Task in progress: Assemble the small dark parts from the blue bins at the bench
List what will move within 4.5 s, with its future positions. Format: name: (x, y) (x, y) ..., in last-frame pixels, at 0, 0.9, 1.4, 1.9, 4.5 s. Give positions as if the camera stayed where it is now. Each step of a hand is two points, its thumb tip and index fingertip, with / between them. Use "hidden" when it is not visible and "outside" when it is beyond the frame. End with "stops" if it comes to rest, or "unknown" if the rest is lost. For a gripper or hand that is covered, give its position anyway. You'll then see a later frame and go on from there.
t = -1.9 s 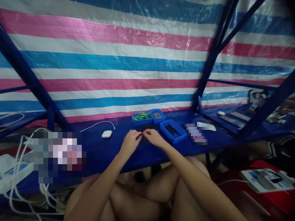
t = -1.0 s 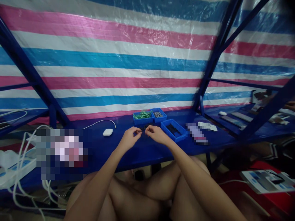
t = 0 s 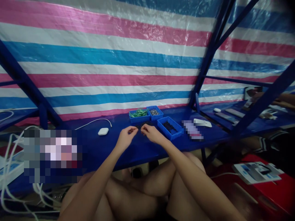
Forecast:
small dark part assembly: (141, 130) (139, 133) (140, 136) stops
left hand: (138, 130)/(138, 130) (139, 135)/(139, 133) (117, 145)/(120, 143) unknown
right hand: (143, 130)/(141, 132) (140, 132)/(140, 135) (141, 135)/(139, 137) stops

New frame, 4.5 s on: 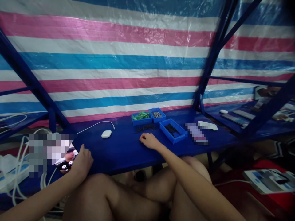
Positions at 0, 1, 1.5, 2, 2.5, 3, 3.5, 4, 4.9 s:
small dark part assembly: (141, 139) (142, 133) (142, 135) (143, 136) (143, 134) (141, 136) (142, 135) (141, 136) (143, 135)
right hand: (142, 139)/(140, 141) (142, 132)/(142, 135) (144, 135)/(142, 135) (146, 137)/(144, 137) (145, 136)/(143, 137) (143, 136)/(143, 138) (144, 135)/(142, 138) (143, 136)/(142, 137) (145, 135)/(145, 137)

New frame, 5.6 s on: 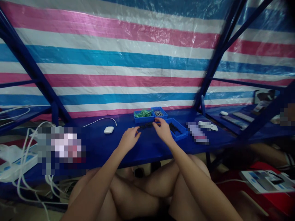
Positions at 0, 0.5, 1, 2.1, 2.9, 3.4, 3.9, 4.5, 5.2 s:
small dark part assembly: (153, 123) (151, 124) (142, 131) (143, 130) (143, 131) (143, 130) (144, 131) stops
left hand: (141, 133)/(141, 128) (139, 133)/(137, 130) (136, 130)/(136, 130) (143, 131)/(143, 132) (143, 134)/(143, 133) (143, 134)/(144, 134) (144, 131)/(145, 131) (144, 134)/(145, 133) (145, 135)/(146, 134)
right hand: (154, 124)/(155, 120) (151, 126)/(152, 119) (143, 136)/(142, 130) (145, 132)/(145, 132) (145, 132)/(143, 134) (146, 131)/(145, 132) (146, 134)/(145, 135) (146, 132)/(144, 133) (147, 134)/(146, 136)

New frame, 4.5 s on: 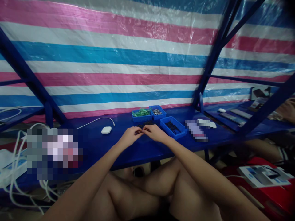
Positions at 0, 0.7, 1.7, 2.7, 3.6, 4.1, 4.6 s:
left hand: (143, 134)/(143, 133) (143, 134)/(144, 133) (142, 136)/(144, 136) (142, 136)/(142, 137) (136, 131)/(137, 130) (138, 131)/(138, 132) (139, 132)/(139, 133)
right hand: (144, 131)/(143, 132) (146, 133)/(145, 136) (147, 136)/(146, 136) (146, 136)/(145, 135) (165, 120)/(165, 119) (148, 134)/(146, 131) (146, 135)/(145, 135)

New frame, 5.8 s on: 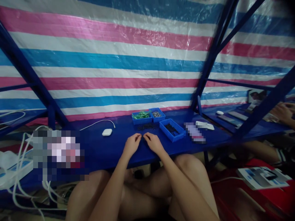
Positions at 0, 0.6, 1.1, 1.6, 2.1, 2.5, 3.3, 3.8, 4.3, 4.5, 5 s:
left hand: (141, 136)/(143, 136) (142, 137)/(143, 136) (142, 139)/(144, 138) (142, 139)/(144, 138) (142, 139)/(144, 139) (143, 141)/(143, 143) (141, 137)/(143, 136) stops

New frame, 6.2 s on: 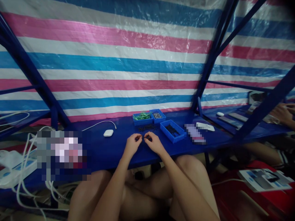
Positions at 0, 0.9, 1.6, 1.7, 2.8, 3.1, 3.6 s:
right hand: (146, 139)/(145, 138) (149, 136)/(148, 132) (150, 130)/(150, 130) (149, 131)/(148, 131) (145, 136)/(144, 138) (145, 137)/(144, 138) (149, 135)/(147, 135)

